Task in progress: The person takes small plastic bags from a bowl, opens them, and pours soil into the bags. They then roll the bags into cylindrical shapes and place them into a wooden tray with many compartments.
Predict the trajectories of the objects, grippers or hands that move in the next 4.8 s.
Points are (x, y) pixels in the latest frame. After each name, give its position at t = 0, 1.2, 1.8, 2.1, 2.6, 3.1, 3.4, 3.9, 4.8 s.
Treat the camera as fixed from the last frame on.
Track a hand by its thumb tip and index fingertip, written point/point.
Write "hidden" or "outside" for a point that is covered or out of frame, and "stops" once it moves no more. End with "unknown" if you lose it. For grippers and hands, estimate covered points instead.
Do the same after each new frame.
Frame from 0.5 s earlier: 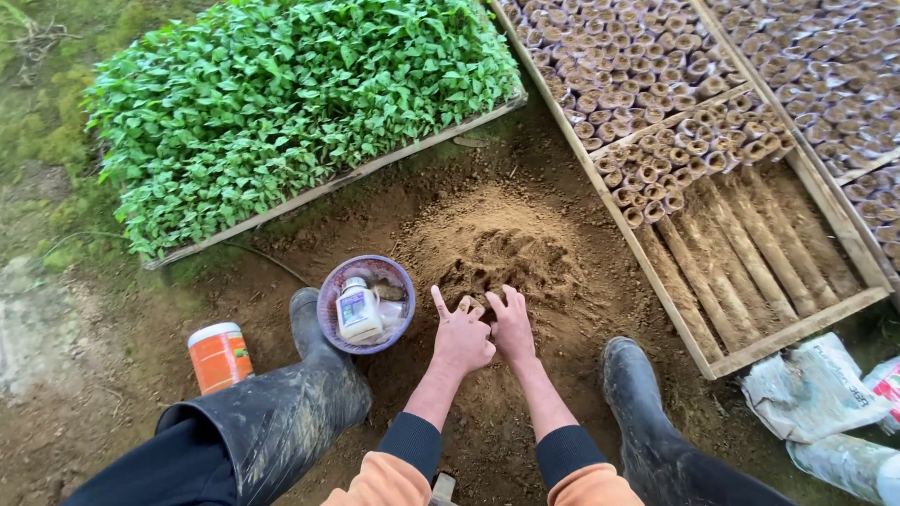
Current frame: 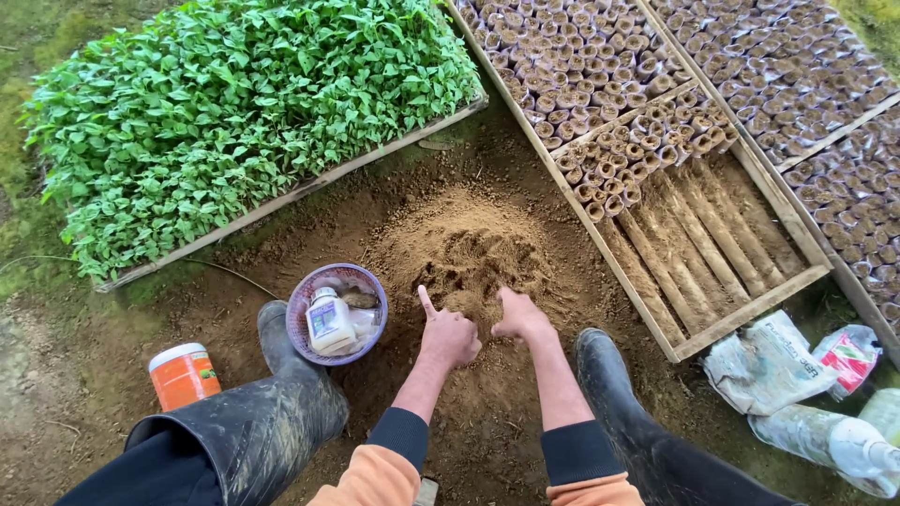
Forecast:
left hand: (467, 344)/(467, 337) (473, 337)/(474, 325) (470, 334)/(466, 320) (476, 334)/(470, 321) (470, 336)/(466, 324) (474, 330)/(472, 312) (476, 330)/(466, 322) (473, 336)/(468, 328) (455, 315)/(466, 330)
right hand: (493, 336)/(497, 303) (488, 302)/(473, 286) (478, 298)/(476, 285) (499, 326)/(500, 283) (478, 301)/(483, 286) (491, 329)/(468, 302) (481, 328)/(510, 260) (496, 289)/(490, 281) (484, 313)/(480, 309)

